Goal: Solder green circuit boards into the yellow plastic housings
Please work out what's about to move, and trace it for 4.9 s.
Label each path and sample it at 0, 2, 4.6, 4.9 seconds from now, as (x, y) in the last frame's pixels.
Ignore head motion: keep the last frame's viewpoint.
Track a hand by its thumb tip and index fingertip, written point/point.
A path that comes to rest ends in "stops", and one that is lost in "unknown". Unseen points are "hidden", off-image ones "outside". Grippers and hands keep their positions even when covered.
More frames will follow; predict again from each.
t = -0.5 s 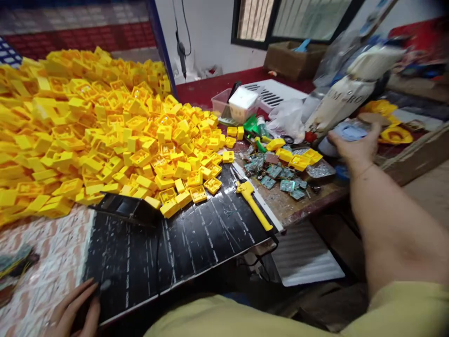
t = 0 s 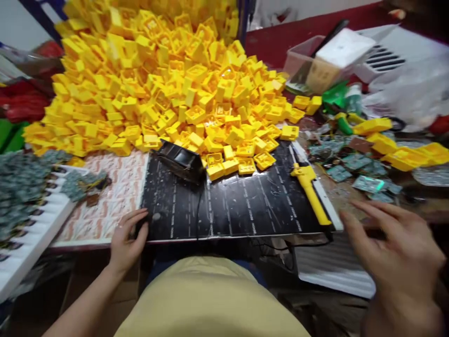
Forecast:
yellow soldering gun: (306, 180) hidden (317, 207) (314, 188)
black square fan: (180, 162) (180, 162) (233, 199) (234, 189)
left hand: (145, 222)/(147, 213) (99, 242)/(118, 231) (211, 166)/(215, 166) (167, 171)/(171, 175)

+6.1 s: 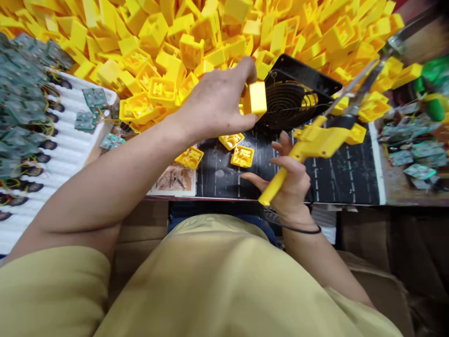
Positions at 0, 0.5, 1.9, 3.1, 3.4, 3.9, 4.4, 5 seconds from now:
yellow soldering gun: (314, 144) (267, 151) (257, 123) (256, 134) (270, 142) (269, 147) (275, 156) (267, 158)
yellow plastic housing: hidden (212, 182) (216, 194) stops
yellow plastic housing: (242, 156) (241, 180) (239, 192) stops
yellow plastic housing: hidden (190, 167) (212, 164) (220, 168) stops
yellow plastic housing: (231, 139) (231, 139) (238, 155) (242, 165) (242, 166) stops
yellow plastic housing: hidden hidden hidden (146, 159) (161, 171) (180, 186) (191, 193) (197, 188)
left hand: (249, 115)/(254, 89) (215, 195)/(209, 163) (201, 160)/(220, 146) (156, 158)/(151, 144) (169, 173)/(174, 144) (178, 197)/(181, 180) (197, 204)/(189, 174) (170, 183)/(158, 162)
right hand: (241, 181)/(268, 161) (242, 195)/(247, 180) (238, 167)/(242, 151) (233, 175)/(234, 160) (243, 179)/(244, 167) (245, 182)/(248, 172) (247, 197)/(251, 184) (240, 199)/(245, 180)

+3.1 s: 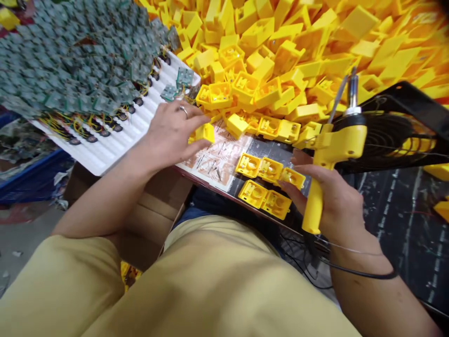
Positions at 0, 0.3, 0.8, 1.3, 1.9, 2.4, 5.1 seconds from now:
yellow soldering gun: (333, 150) (349, 164) (344, 170) (347, 182) (333, 182) (338, 174) hidden
yellow plastic housing: (203, 134) (211, 149) (219, 172) (229, 181) (238, 180) stops
yellow plastic housing: hidden hidden (195, 138) (195, 138) (195, 134) (234, 154) (234, 159)
yellow plastic housing: (172, 134) (172, 134) (172, 134) (172, 134) (171, 135) hidden (217, 173)
left hand: (212, 137)/(212, 123) (216, 155)/(234, 130) (213, 180)/(222, 166) (231, 194)/(234, 164) (214, 164)/(211, 141) (223, 163)/(240, 144) (204, 155)/(203, 157)
right hand: (279, 183)/(291, 168) (287, 193)/(301, 180) (289, 197)/(301, 187) (284, 212)/(301, 200) (274, 212)/(294, 194) (280, 205)/(297, 189) unknown

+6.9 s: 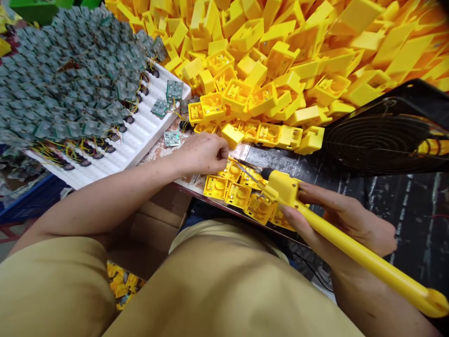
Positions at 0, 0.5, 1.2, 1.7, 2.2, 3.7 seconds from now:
yellow soldering gun: (285, 192) (289, 204) (270, 210) (312, 201) (353, 188) (292, 199)
left hand: (219, 162)/(222, 161) (219, 168)/(221, 168) (220, 170)/(219, 171) (220, 169)/(220, 171) (221, 166)/(222, 167) (226, 164)/(228, 165)
right hand: (284, 206)/(302, 187) (289, 221)/(298, 222) (280, 231)/(280, 231) (313, 235)/(320, 208) (412, 194)/(377, 159) (294, 214)/(297, 211)

